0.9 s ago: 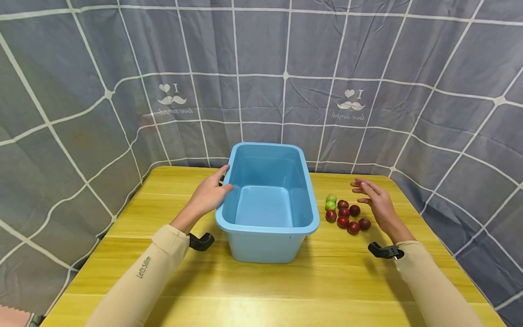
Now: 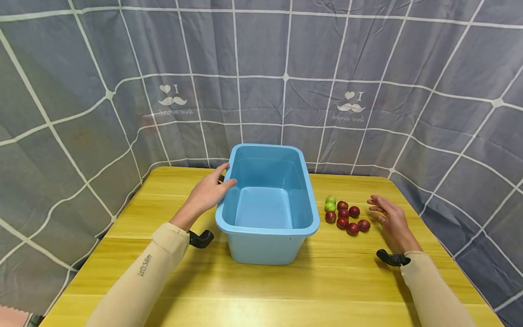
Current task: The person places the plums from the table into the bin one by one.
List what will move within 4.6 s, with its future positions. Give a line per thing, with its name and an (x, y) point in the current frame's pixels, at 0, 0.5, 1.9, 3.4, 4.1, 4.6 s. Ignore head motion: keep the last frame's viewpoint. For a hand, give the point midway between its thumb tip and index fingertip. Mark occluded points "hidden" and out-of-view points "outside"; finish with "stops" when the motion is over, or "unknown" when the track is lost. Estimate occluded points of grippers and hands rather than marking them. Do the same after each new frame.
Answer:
dark red plum: (364, 225) (364, 225) (364, 226) (367, 214) (363, 199) (356, 186)
right hand: (372, 199) (367, 208) (360, 222) (366, 213) (361, 198) (354, 184)

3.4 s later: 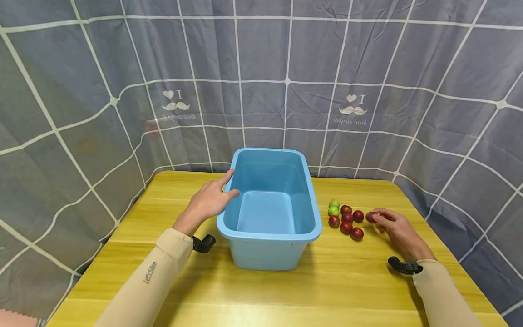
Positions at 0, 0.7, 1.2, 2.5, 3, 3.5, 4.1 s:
dark red plum: (371, 217) (366, 202) (358, 188) (324, 161) (311, 154) (291, 154) (276, 165)
right hand: (369, 216) (364, 202) (357, 187) (322, 158) (308, 153) (288, 153) (270, 164)

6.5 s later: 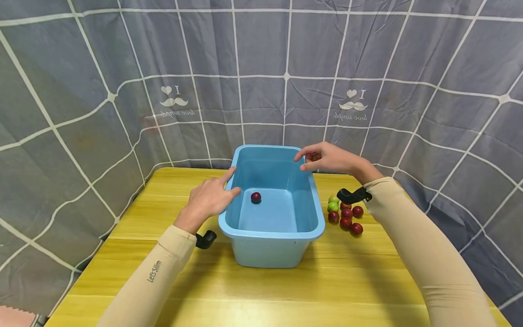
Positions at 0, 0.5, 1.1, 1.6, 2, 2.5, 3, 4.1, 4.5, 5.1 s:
right hand: (295, 165) (323, 164) (345, 170) (356, 175) (363, 181) (363, 189) (364, 197) (359, 205) (357, 206) (356, 208)

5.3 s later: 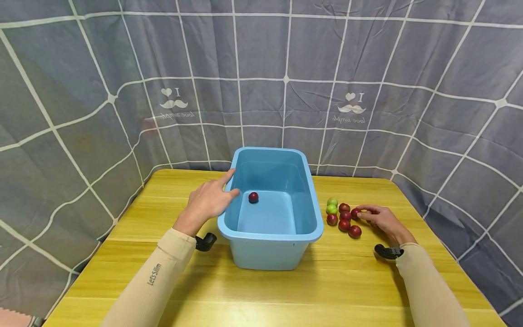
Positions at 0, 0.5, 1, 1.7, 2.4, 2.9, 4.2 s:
dark red plum: (355, 213) (358, 210) (360, 202) (356, 185) (338, 164) (320, 156) (280, 164)
right hand: (355, 211) (359, 209) (360, 201) (356, 184) (338, 163) (321, 156) (276, 164)

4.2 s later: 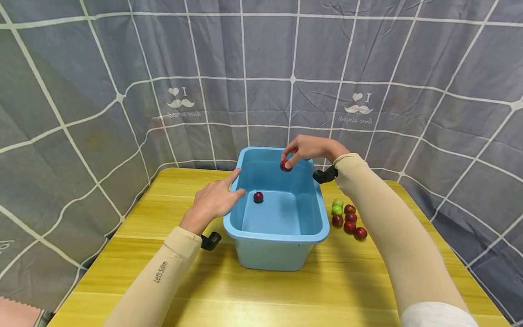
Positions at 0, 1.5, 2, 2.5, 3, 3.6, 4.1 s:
dark red plum: (286, 165) (271, 203) stops
right hand: (282, 165) (285, 167) (305, 164) (330, 170) (347, 181) (360, 199) (365, 213)

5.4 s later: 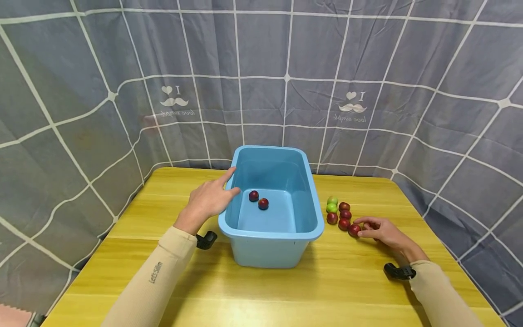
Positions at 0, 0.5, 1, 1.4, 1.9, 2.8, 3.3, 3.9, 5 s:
dark red plum: (355, 231) (355, 230) (356, 227) (360, 217) (355, 198) (339, 168) (320, 157) (296, 151) (277, 165)
right hand: (355, 229) (354, 229) (356, 227) (361, 218) (357, 198) (340, 167) (320, 156) (294, 150) (275, 166)

